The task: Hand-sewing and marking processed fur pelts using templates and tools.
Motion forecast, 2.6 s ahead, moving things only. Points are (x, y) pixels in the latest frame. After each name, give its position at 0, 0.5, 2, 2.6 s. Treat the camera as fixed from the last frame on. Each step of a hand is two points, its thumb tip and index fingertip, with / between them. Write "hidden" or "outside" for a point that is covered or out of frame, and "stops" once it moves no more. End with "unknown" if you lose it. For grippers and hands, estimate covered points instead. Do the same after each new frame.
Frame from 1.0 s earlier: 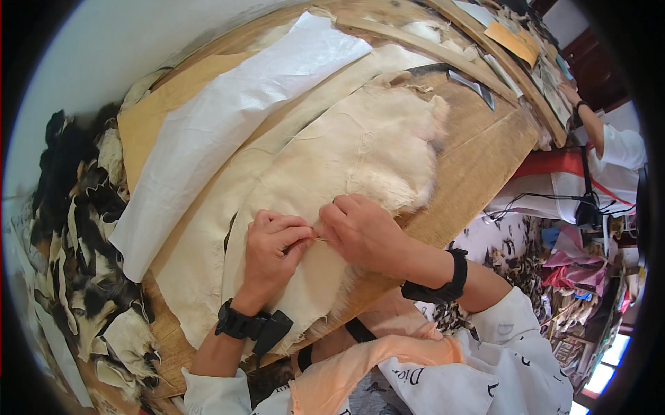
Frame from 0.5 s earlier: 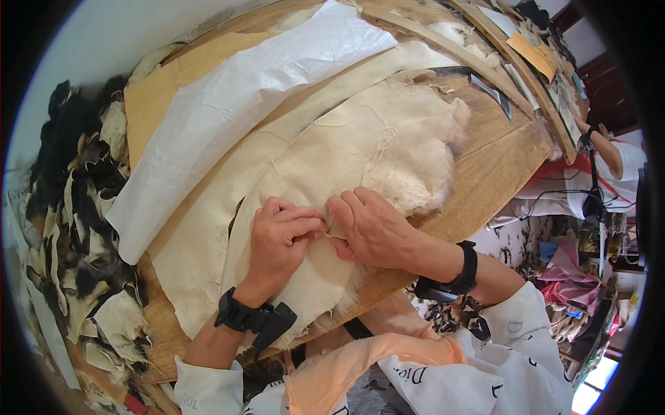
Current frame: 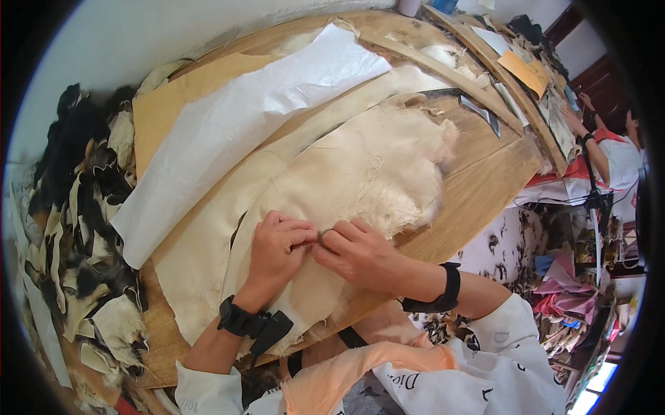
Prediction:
sewing needle with thread: (315, 243) (579, 171) (427, 162) (414, 141)
left hand: (310, 243)/(315, 235) (318, 244)/(325, 227) (322, 248)/(328, 237) (318, 250)/(323, 243)
right hand: (335, 258)/(323, 251) (594, 159)/(589, 152) (434, 156)/(432, 138) (423, 144)/(419, 139)

